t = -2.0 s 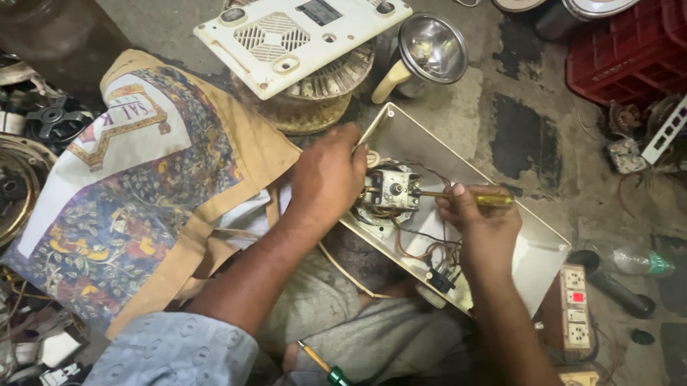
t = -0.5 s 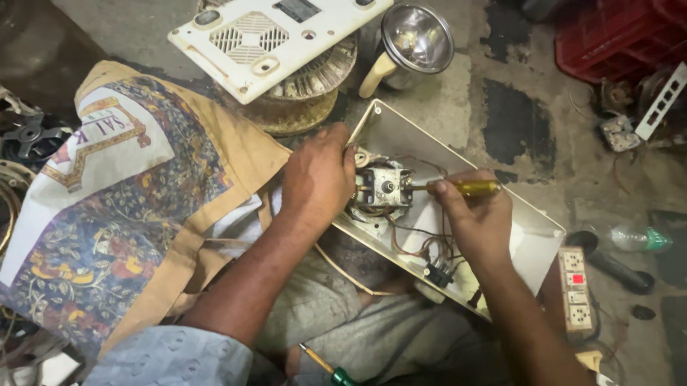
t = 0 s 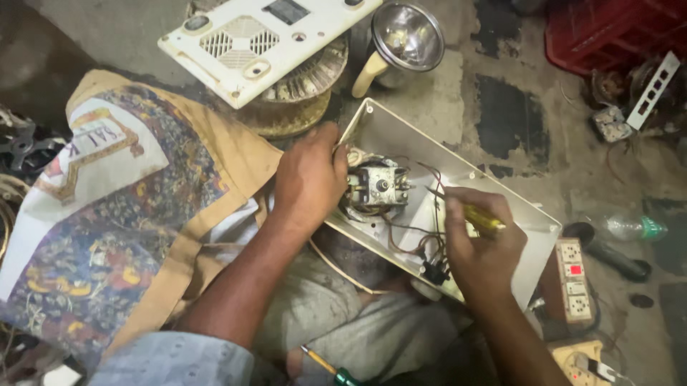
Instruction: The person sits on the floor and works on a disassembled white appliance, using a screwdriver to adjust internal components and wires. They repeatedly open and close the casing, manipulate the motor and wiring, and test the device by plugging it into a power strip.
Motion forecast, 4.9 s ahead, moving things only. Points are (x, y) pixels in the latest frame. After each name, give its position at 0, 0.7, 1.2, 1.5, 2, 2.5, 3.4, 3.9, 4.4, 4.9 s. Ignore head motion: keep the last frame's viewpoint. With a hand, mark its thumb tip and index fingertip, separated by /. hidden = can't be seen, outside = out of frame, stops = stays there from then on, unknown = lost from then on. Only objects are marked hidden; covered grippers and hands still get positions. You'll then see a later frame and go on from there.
white appliance casing with motor: (435, 209) (439, 210) (440, 210) (440, 210) (437, 215) (437, 248) (437, 242) (432, 244) stops
yellow-handled screwdriver: (468, 211) (424, 194) (426, 193) (424, 192) (483, 221) (483, 233) (447, 213) (430, 205) (433, 207) (426, 211)
left hand: (343, 147)/(335, 143) (343, 149)/(332, 144) (343, 149)/(332, 144) (343, 150)/(332, 146) (336, 149)/(326, 144) (345, 156)/(343, 142) (358, 150)/(360, 139) (361, 154)/(366, 146) (358, 149)/(358, 143) (355, 153)/(355, 145)
right hand: (450, 203)/(453, 197) (413, 200)/(414, 185) (421, 200)/(420, 187) (417, 200)/(417, 191) (475, 198)/(460, 198) (473, 243)/(467, 217) (445, 233)/(424, 213) (446, 214)/(426, 211) (440, 216)/(429, 207) (441, 234)/(421, 211)

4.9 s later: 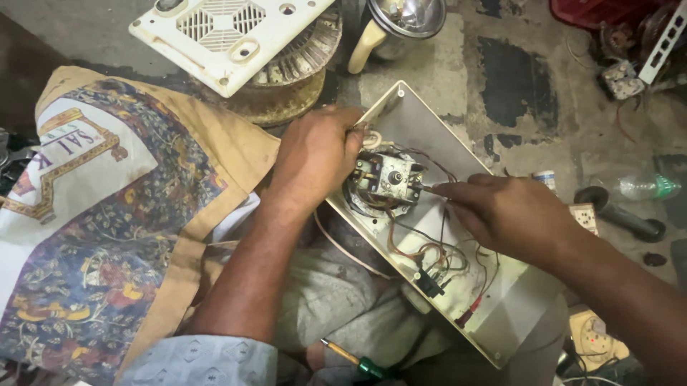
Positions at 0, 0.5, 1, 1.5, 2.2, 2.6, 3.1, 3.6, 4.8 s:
white appliance casing with motor: (442, 223) (445, 224) (440, 226) (439, 229) (444, 230) (444, 228) (442, 228) (445, 228) (445, 237)
yellow-handled screwdriver: (438, 190) (434, 184) (439, 188) (430, 188) hidden hidden (460, 216) (450, 244) (438, 201)
right hand: (455, 213)/(433, 189) (463, 198)/(436, 195) (465, 203)/(444, 194) (453, 211)/(423, 186) (465, 196)/(444, 193) (469, 199)/(450, 195) (471, 237)/(461, 205) (456, 252)/(449, 244) (426, 204)/(430, 197)

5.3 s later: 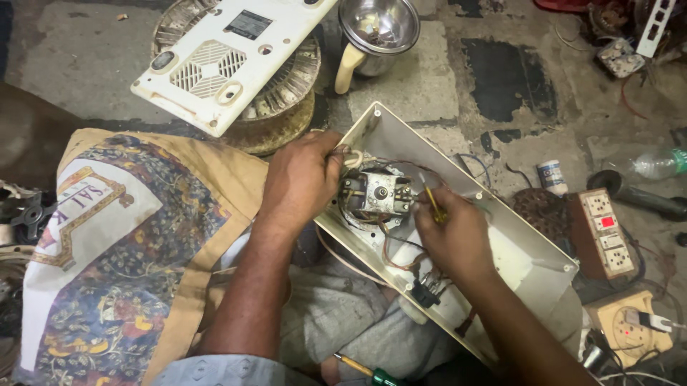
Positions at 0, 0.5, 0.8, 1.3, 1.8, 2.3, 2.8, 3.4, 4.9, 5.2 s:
yellow-handled screwdriver: (433, 200) (434, 219) (416, 214) (434, 216) (435, 215) (439, 231) (440, 202) (435, 203) (428, 211) (431, 209)
right hand: (419, 208)/(423, 201) (435, 226)/(430, 207) (421, 225)/(409, 208) (437, 225)/(436, 214) (437, 220)/(431, 207) (431, 233)/(446, 215) (435, 206)/(435, 191) (430, 207)/(432, 200) (443, 228)/(432, 208) (448, 225)/(436, 206)

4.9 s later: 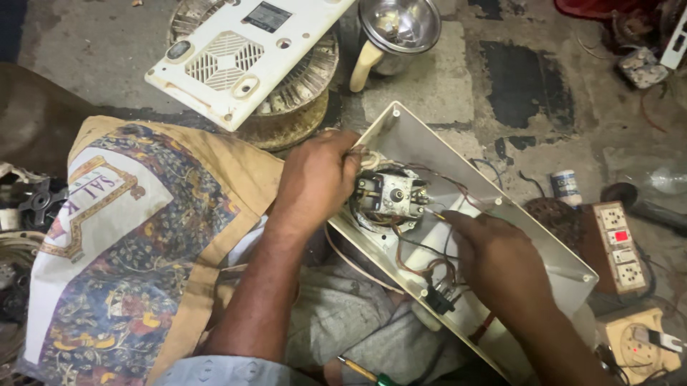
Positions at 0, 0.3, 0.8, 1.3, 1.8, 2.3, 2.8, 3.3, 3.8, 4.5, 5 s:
white appliance casing with motor: (455, 242) (457, 243) (456, 245) (450, 227) (442, 222) (443, 224) (446, 226) (449, 229) (451, 228) (444, 235) (447, 234)
yellow-handled screwdriver: (440, 217) (443, 215) (456, 222) (451, 230) (443, 227) hidden hidden hidden hidden (476, 239) (435, 205)
left hand: (355, 154)/(356, 144) (357, 154)/(357, 145) (355, 154)/(357, 138) (335, 166)/(335, 144) (341, 163)/(339, 144) (342, 165)/(338, 143) (329, 166)/(332, 144) (326, 164)/(329, 144) (326, 164)/(330, 145) (326, 165)/(330, 137) (330, 167)/(336, 138)
right hand: (454, 236)/(444, 214) (459, 232)/(448, 212) (454, 235)/(456, 212) (449, 248)/(449, 225) (442, 238)/(446, 218) (404, 240)/(413, 228) (360, 212)/(380, 216) (376, 240)/(366, 222) (384, 246)/(385, 228) (460, 245)/(460, 210) (429, 212)/(430, 196)

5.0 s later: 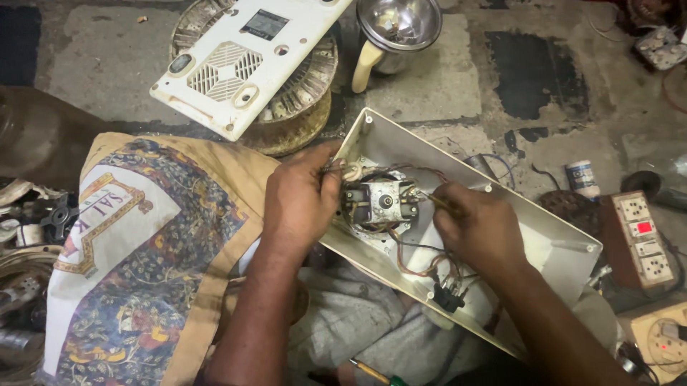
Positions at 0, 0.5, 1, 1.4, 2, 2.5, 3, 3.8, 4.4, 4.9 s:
yellow-handled screwdriver: (442, 204) (444, 202) (451, 200) (440, 207) (439, 202) (461, 204) (462, 198) (533, 237) (500, 226) (452, 197)
left hand: (333, 170)/(338, 141) (336, 167)/(340, 142) (336, 170)/(340, 140) (335, 168)/(339, 140) (337, 170)/(340, 140) (341, 167)/(342, 142) (301, 136)/(310, 130) (250, 121)/(305, 104) (314, 141)/(321, 136) (344, 162)/(336, 157)
right hand: (436, 211)/(436, 195) (437, 208)/(445, 195) (444, 205)/(447, 195) (431, 213)/(433, 199) (428, 206)/(427, 197) (446, 207)/(446, 200) (453, 218)/(453, 191) (518, 242)/(526, 213) (505, 244)/(508, 221) (455, 212)/(456, 184)

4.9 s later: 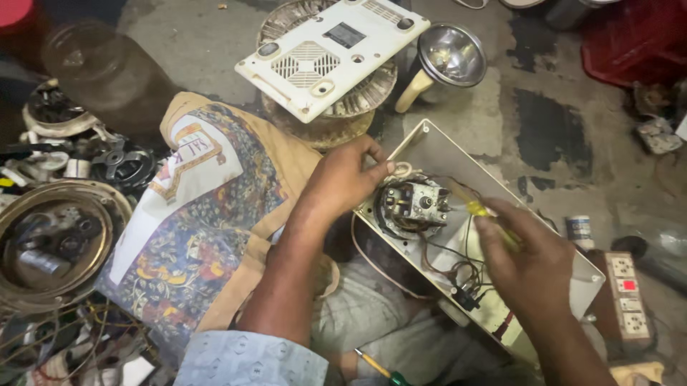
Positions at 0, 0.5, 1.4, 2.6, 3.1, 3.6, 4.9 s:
white appliance casing with motor: (470, 241) (488, 212) (471, 169) (465, 169) (467, 164) (468, 164) (491, 225)
yellow-handled screwdriver: (481, 212) (677, 244) (394, 241) (382, 239) (384, 238) (391, 238) hidden
left hand: (387, 165)/(377, 160) (400, 115)/(395, 115) (359, 96)/(353, 95) (356, 97)/(350, 95) (362, 94)/(356, 91) (367, 94)/(360, 90) (371, 253)/(381, 233)
right hand: (481, 225)/(486, 202) (640, 251)/(658, 241) (424, 212)/(399, 209) (418, 201)/(395, 199) (427, 199)/(396, 196) (433, 194)/(403, 194) (508, 326)/(498, 334)

